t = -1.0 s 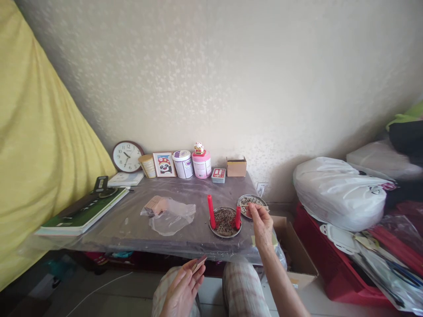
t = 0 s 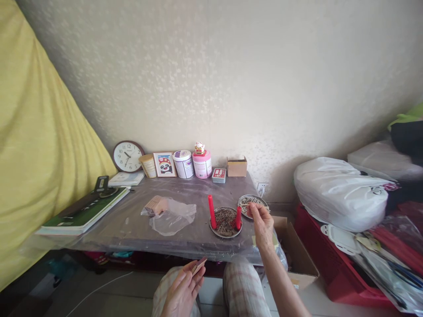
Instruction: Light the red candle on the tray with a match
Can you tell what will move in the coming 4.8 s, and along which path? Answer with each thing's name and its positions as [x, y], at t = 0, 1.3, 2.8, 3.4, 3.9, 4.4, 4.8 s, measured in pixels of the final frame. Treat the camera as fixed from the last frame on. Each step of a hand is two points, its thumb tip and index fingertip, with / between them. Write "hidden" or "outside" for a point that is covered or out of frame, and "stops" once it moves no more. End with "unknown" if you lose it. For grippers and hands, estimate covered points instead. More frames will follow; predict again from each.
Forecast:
small tan matchbox: [198, 266] [199, 267] [199, 271] [198, 271] [213, 275] [212, 288] [215, 300]
wooden matchstick: [246, 205] [247, 205] [268, 211] [263, 209] hidden hidden hidden
left hand: [187, 269]/[195, 261] [187, 269]/[194, 260] [189, 275]/[194, 264] [187, 274]/[192, 266] [209, 281]/[209, 269] [203, 284]/[205, 275] [208, 290]/[215, 286]
right hand: [251, 203]/[249, 207] [252, 203]/[251, 207] [275, 211]/[276, 213] [267, 210]/[267, 211] [232, 272]/[227, 259] unknown

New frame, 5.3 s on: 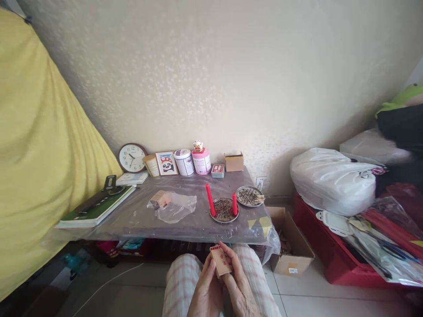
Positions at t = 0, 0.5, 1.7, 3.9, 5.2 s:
small tan matchbox: [220, 261] [221, 276] [218, 290] hidden [211, 285]
left hand: [213, 260]/[219, 251] [214, 267]/[221, 259] [216, 276]/[224, 267] unknown
right hand: [221, 269]/[219, 243] [226, 254]/[226, 256] [228, 276]/[226, 283] [232, 295]/[225, 301] [241, 258]/[234, 260]

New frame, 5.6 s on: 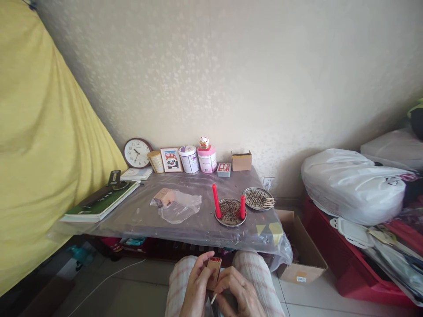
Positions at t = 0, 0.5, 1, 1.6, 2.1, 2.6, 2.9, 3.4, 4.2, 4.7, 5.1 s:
small tan matchbox: [213, 272] [216, 272] [218, 267] [214, 253] [209, 250] [211, 243] [211, 242] [209, 243] [201, 244] [194, 247] [192, 249]
wooden matchstick: [213, 299] [220, 283] [226, 262] [232, 241] [219, 245] [218, 241] [219, 240] [227, 248] [228, 223] [233, 216] [231, 208]
left hand: [211, 261]/[213, 255] [215, 261]/[216, 260] [218, 272]/[218, 256] [209, 256]/[213, 246] [205, 255]/[210, 242] [204, 248]/[210, 239] [204, 248]/[211, 239] [204, 245]/[209, 238] [194, 248]/[199, 243] [188, 252]/[192, 247] [184, 254]/[190, 248]
right hand: [219, 289]/[218, 296] [224, 278]/[222, 283] [234, 260]/[237, 261] [241, 241]/[238, 239] [226, 250]/[220, 248] [225, 247]/[219, 243] [227, 246]/[221, 243] [230, 248]/[223, 246] [236, 225]/[234, 226] [237, 218]/[235, 221] [236, 209]/[236, 211]

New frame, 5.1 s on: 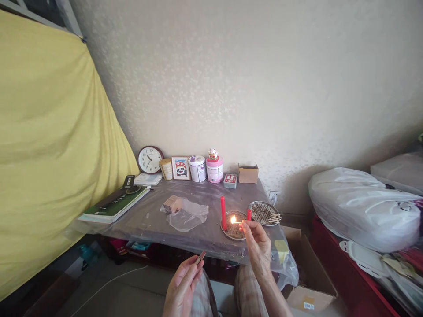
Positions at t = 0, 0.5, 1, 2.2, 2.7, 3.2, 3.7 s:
small tan matchbox: [200, 259] [199, 258] [205, 265] stops
wooden matchstick: [238, 222] [234, 213] [229, 201] stops
left hand: [193, 263]/[197, 257] [192, 261]/[196, 257] [197, 267]/[199, 265] stops
right hand: [243, 223]/[243, 225] [240, 215]/[241, 218] [235, 200]/[236, 205] [232, 196]/[233, 200] stops

